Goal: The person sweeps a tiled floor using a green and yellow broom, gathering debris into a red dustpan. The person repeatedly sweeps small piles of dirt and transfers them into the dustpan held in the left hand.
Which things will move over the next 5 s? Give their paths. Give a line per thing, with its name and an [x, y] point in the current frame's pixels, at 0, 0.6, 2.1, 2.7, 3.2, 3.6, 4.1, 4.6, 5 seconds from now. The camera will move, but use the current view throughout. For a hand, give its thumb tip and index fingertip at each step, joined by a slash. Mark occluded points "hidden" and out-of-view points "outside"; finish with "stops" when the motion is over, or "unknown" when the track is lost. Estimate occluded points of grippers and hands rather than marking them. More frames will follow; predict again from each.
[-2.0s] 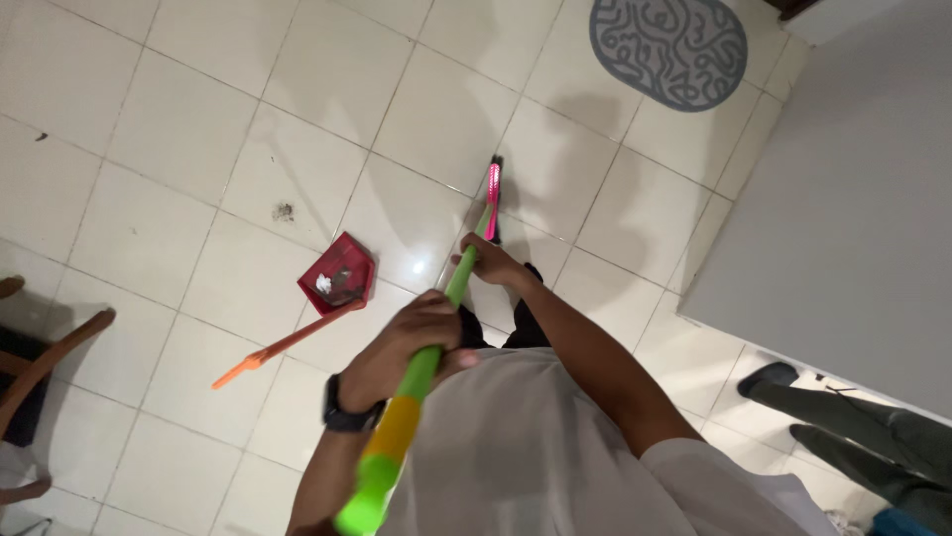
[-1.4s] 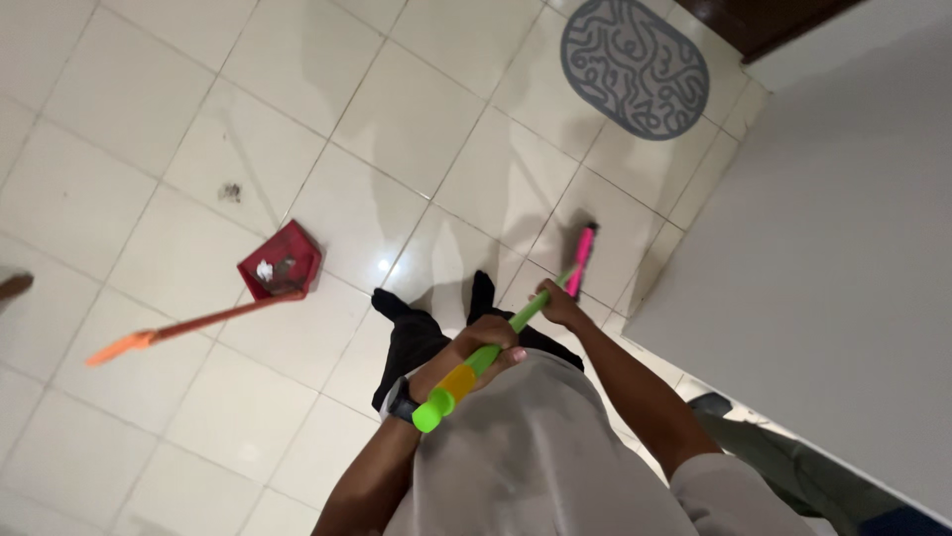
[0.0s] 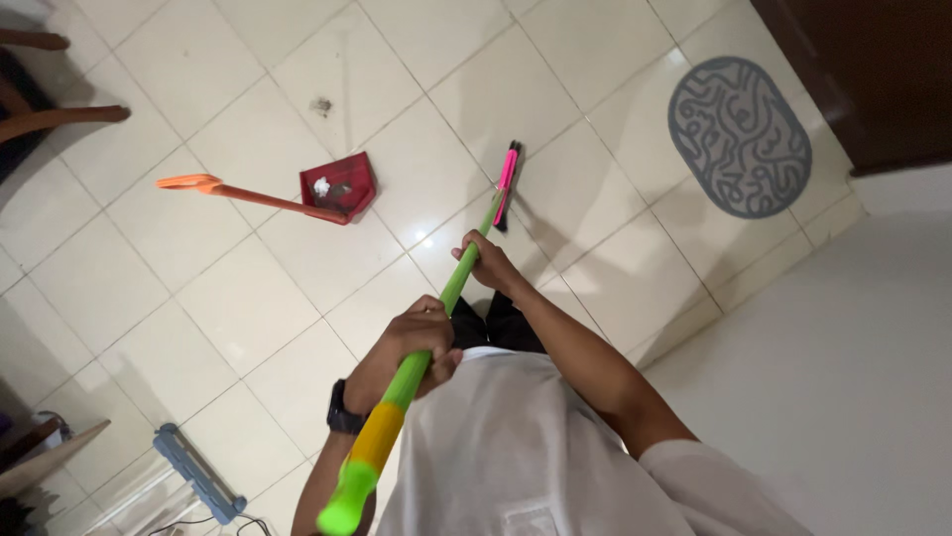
green and yellow broom with pink head: [466, 264] [531, 314] [551, 292] [653, 327] [561, 293] [568, 296] [505, 273] [469, 232] [495, 250]
left hand: [461, 349]/[427, 361] [506, 330]/[492, 336] [576, 347]/[539, 351] [649, 357]/[654, 353] [595, 357]/[555, 366] [552, 351]/[526, 364] [490, 310]/[462, 325] [404, 288]/[372, 306] [464, 271]/[442, 276]
right hand: [454, 251]/[467, 253] [539, 317]/[549, 306] [530, 278]/[537, 276] [652, 319]/[659, 303] [542, 271]/[550, 272] [566, 282]/[576, 278] [502, 262]/[514, 260] [490, 224]/[496, 211] [507, 256]/[509, 245]

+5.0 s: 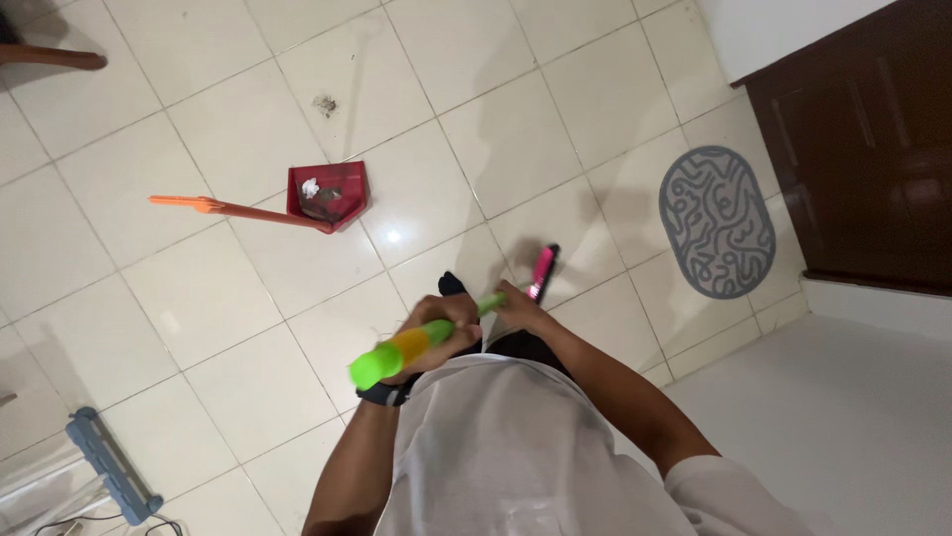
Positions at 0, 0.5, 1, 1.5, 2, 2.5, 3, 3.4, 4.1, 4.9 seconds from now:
green and yellow broom with pink head: [489, 304] [498, 269] [590, 321] [556, 318] [611, 340] [540, 333] [548, 310] [458, 269] [455, 256] [503, 251]
left hand: [477, 332]/[454, 334] [478, 320]/[449, 336] [593, 347]/[582, 338] [584, 402]/[570, 411] [637, 397]/[622, 402] [578, 446]/[547, 460] [558, 353]/[536, 369] [480, 370]/[441, 384] [426, 296]/[398, 311] [478, 288]/[459, 301]
right hand: [490, 305]/[493, 294] [497, 262]/[502, 254] [585, 315]/[587, 292] [545, 284]/[544, 284] [594, 313]/[598, 300] [515, 304]/[523, 295] [530, 288]/[542, 285] [444, 239]/[457, 239] [459, 240]/[461, 235] [515, 245]/[514, 233]

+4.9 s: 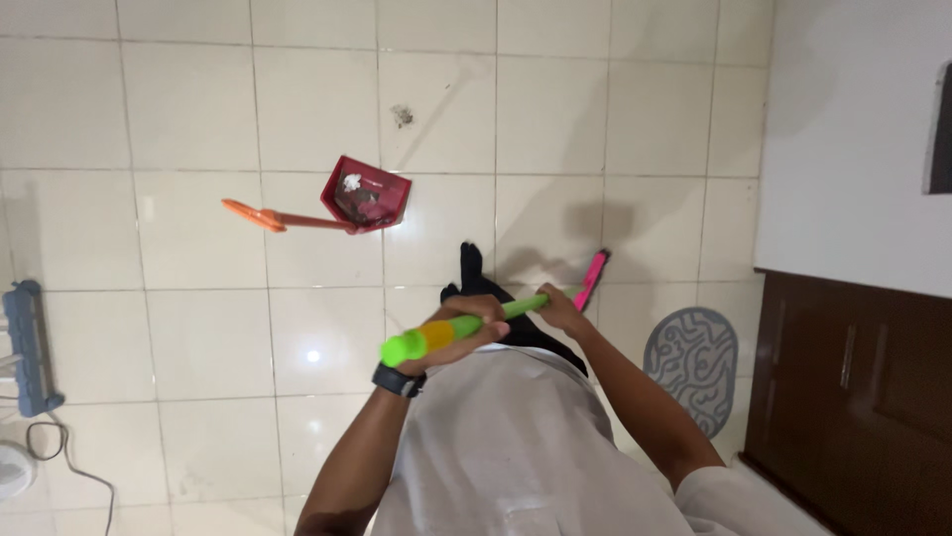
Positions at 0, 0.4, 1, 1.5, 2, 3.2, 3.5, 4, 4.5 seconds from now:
green and yellow broom with pink head: [524, 305] [489, 246] [495, 250] [458, 200] [482, 220] [504, 208] [480, 211] [455, 209] [421, 145]
red dustpan with long orange handle: [363, 199] [363, 199] [363, 199] [363, 199] [363, 199] [367, 139] [328, 122] [297, 111] [307, 129]
left hand: [505, 328]/[483, 332] [489, 287]/[458, 292] [450, 262]/[428, 265] [435, 237]/[403, 232] [459, 228]/[443, 226] [212, 78]/[232, 87] [197, 51]/[219, 68] [154, 26]/[128, 14] [390, 184]/[381, 162]
right hand: [528, 305]/[531, 294] [478, 234]/[484, 230] [496, 260]/[510, 252] [449, 199]/[463, 204] [477, 216]/[489, 221] [499, 187]/[501, 186] [478, 187]/[485, 188] [460, 188]/[469, 191] [435, 148]/[435, 144]

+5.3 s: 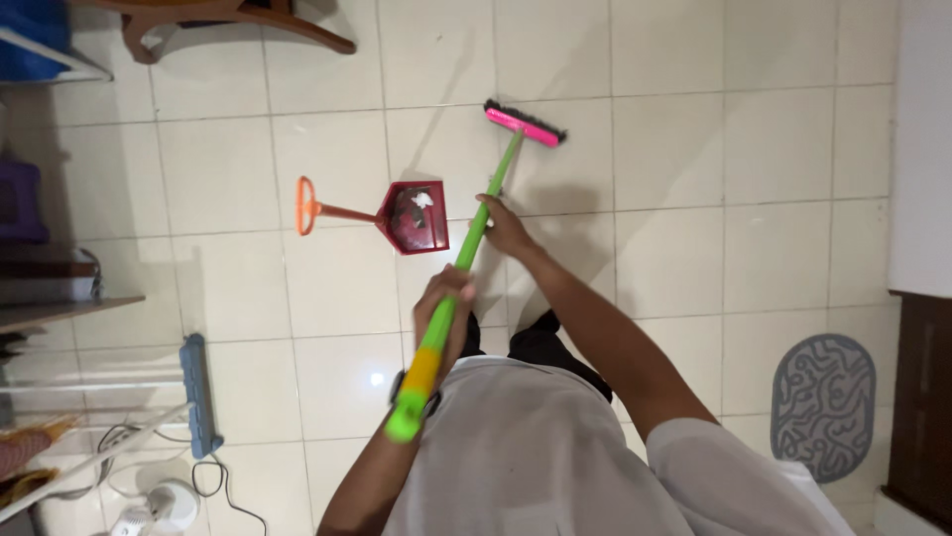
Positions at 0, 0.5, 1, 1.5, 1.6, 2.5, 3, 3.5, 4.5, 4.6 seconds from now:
green and yellow broom with pink head: [478, 228] [453, 277] [518, 289] [427, 312] [413, 319] [399, 330] [462, 327] [395, 316] [536, 278] [516, 271]
red dustpan with long orange handle: [411, 217] [411, 217] [411, 217] [411, 217] [411, 217] [411, 217] [411, 217] [411, 217] [404, 212] [391, 212]
left hand: [473, 287]/[466, 298] [454, 322]/[432, 347] [503, 339]/[488, 351] [426, 378]/[403, 404] [416, 398]/[387, 426] [415, 424]/[383, 445] [434, 408]/[404, 422] [380, 407]/[349, 433] [297, 201]/[303, 213] [289, 204]/[297, 214]
right hand: [470, 222]/[477, 197] [445, 274]/[452, 267] [517, 275]/[530, 265] [417, 296]/[429, 292] [404, 303]/[419, 299] [387, 311]/[400, 306] [456, 314]/[470, 305] [392, 300]/[408, 295] [537, 257]/[548, 257] [517, 256]/[520, 250]

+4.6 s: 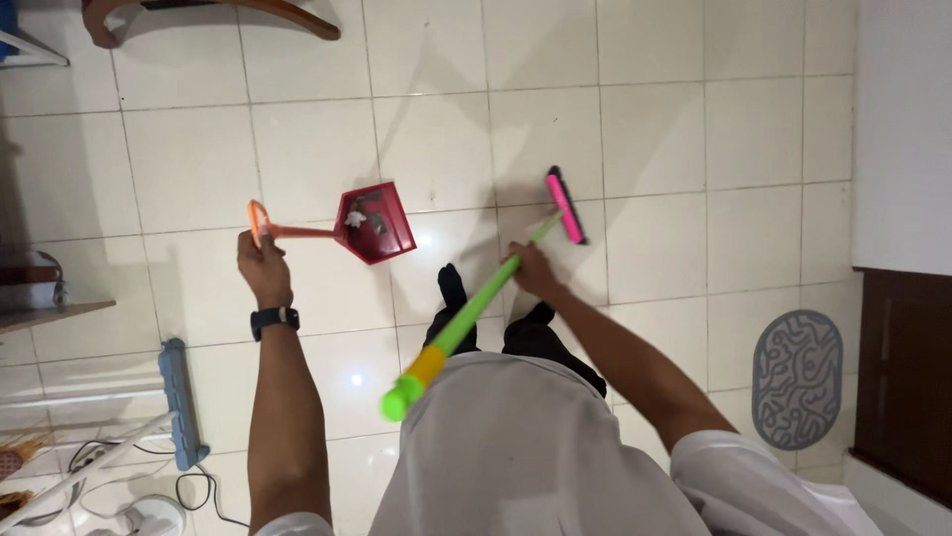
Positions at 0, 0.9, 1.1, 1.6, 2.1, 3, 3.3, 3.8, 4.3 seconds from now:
green and yellow broom with pink head: [503, 274] [519, 219] [538, 204] [367, 276] [470, 270] [679, 334] [575, 300] [588, 270] [687, 319]
red dustpan with long orange handle: [370, 223] [352, 228] [351, 229] [340, 224] [348, 227] [497, 223] [498, 214] stops
left hand: [263, 226]/[272, 235] [233, 238]/[248, 251] [229, 242]/[244, 247] [235, 239]/[248, 245] [242, 237]/[257, 245] [439, 196]/[436, 209] [441, 182]/[437, 191] [440, 178]/[437, 188] [444, 171]/[445, 178]
right hand: [503, 259]/[506, 252] [452, 226]/[460, 234] [485, 208]/[495, 215] [364, 265]/[368, 261] [423, 262]/[427, 263] [660, 308]/[660, 311] [582, 285]/[584, 282] [555, 249]/[554, 255] [651, 292]/[653, 297]

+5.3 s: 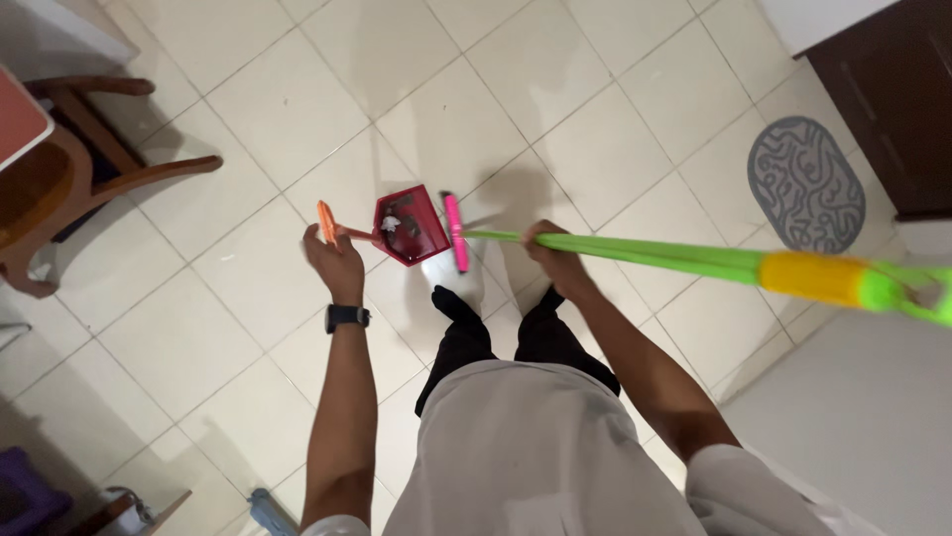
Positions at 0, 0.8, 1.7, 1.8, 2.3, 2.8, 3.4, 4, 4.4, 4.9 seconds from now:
green and yellow broom with pink head: [573, 243] [512, 287] [558, 275] [571, 281] [616, 286] [605, 251] [605, 246] [669, 289] [614, 263] [635, 294]
red dustpan with long orange handle: [408, 226] [443, 217] stops
left hand: [338, 225]/[314, 221] [520, 338]/[491, 344] [584, 327]/[559, 332] [585, 328]/[561, 335] [639, 312]/[630, 312] [630, 295]/[610, 300] [636, 272]/[620, 280] [695, 320]/[686, 314] [661, 308]/[634, 309] [657, 341]/[635, 338]
right hand: [525, 244]/[531, 247] [498, 285]/[506, 277] [526, 271]/[540, 271] [537, 276]/[552, 276] [594, 271]/[605, 270] [575, 247]/[584, 244] [574, 232]/[582, 231] [642, 280]/[655, 273] [578, 250]/[585, 243] [611, 285]/[617, 275]

